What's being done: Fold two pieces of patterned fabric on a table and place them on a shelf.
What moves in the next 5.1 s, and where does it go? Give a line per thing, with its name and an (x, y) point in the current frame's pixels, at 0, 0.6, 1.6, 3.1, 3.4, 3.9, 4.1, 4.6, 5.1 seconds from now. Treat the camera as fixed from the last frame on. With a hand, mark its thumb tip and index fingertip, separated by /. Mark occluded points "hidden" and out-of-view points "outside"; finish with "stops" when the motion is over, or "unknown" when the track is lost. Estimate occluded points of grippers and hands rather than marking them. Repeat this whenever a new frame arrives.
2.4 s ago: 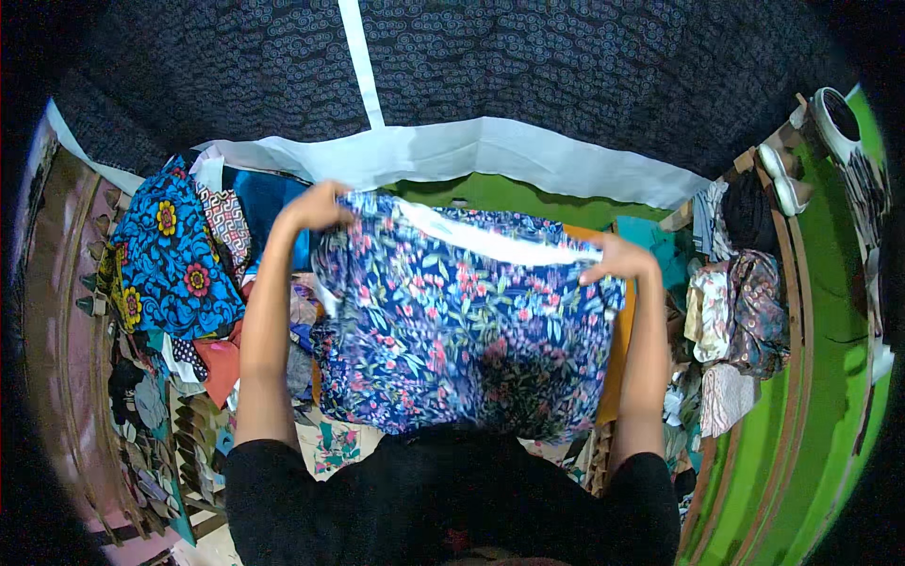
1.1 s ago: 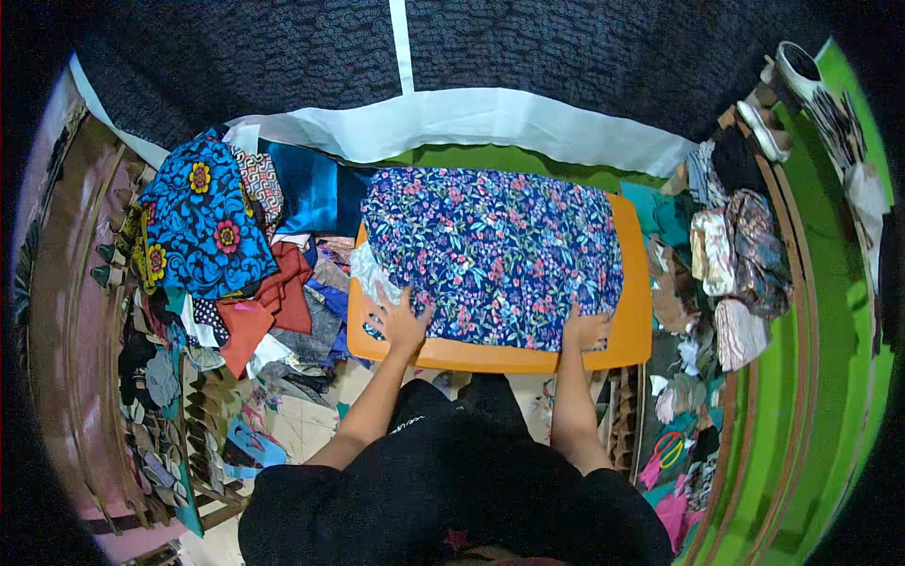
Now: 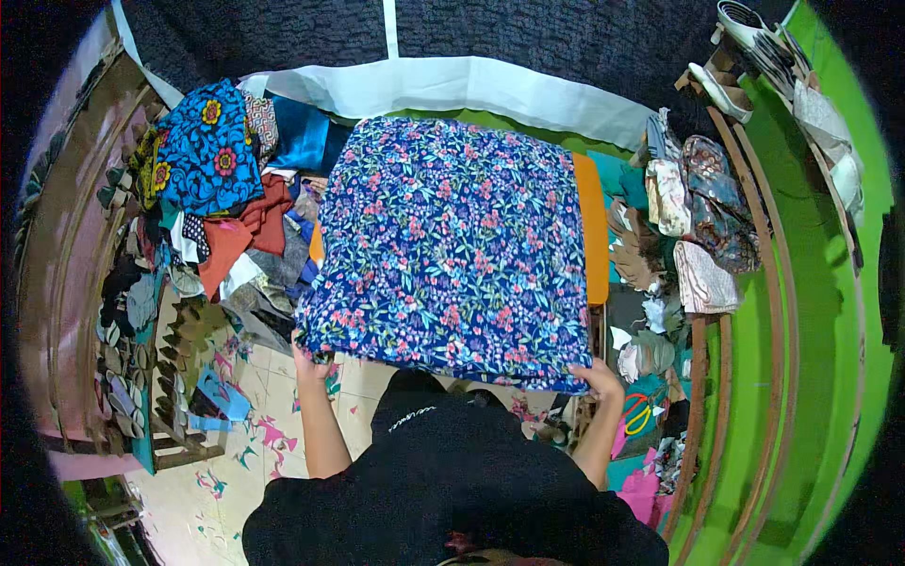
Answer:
navy floral fabric: (450, 255) (441, 234) (449, 179) (448, 219) (447, 222) (445, 224) (445, 207) (451, 178) (451, 187)
left hand: (299, 322)/(317, 307) (234, 269)/(257, 239) (401, 169)/(388, 157) (331, 262)/(315, 257) (330, 265)/(334, 274) (310, 266)/(319, 262) (305, 222)/(313, 217) (357, 187)/(365, 192) (353, 193)/(355, 196)
right hand: (571, 365)/(571, 363) (639, 338)/(632, 311) (523, 180)/(539, 174) (555, 290)/(571, 282) (557, 299)/(566, 299) (565, 308)/(563, 300) (580, 270)/(579, 262) (493, 181)/(504, 173) (422, 219)/(427, 191)

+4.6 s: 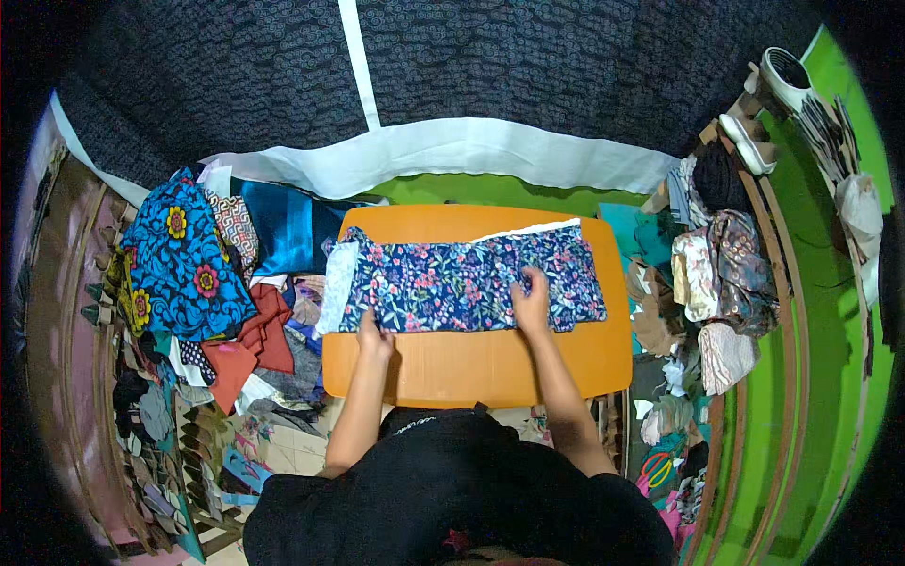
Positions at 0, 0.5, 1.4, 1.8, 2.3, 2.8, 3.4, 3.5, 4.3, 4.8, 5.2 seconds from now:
navy floral fabric: (464, 283) (462, 285) (531, 276) (530, 275) (519, 288) (530, 294) (520, 316) (513, 329) (662, 384) (745, 357) (723, 347)
left hand: (360, 302)/(369, 305) (355, 303)/(357, 304) (498, 289)/(487, 279) (477, 286)/(475, 289) (538, 293)/(527, 276) (546, 315)/(538, 284) (508, 316)/(502, 314) (493, 320)/(500, 322) (652, 358)/(652, 365) (753, 320)/(748, 330) (721, 322)/(716, 327)
right hand: (511, 283)/(522, 269) (438, 330)/(437, 297) (584, 278)/(580, 283) (537, 286)/(551, 259) (546, 290)/(529, 289) (549, 292)/(556, 278) (540, 314)/(533, 319) (535, 329)/(526, 332) (704, 406)/(687, 382) (763, 372)/(759, 357) (749, 354)/(744, 342)

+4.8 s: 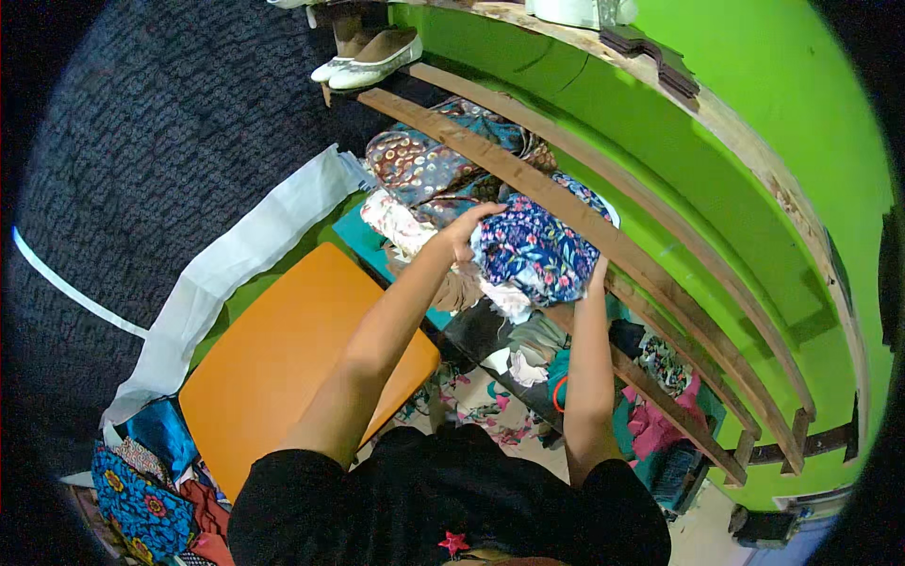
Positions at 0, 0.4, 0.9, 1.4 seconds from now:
navy floral fabric: (540, 246) (520, 251) (511, 248) (519, 240)
left hand: (501, 208)/(512, 221) (483, 236)/(491, 242) (499, 243)/(478, 243) (446, 293)/(431, 279)
right hand: (589, 235)/(569, 225) (563, 227)/(552, 220) (550, 227)/(554, 220) (495, 249)/(507, 216)

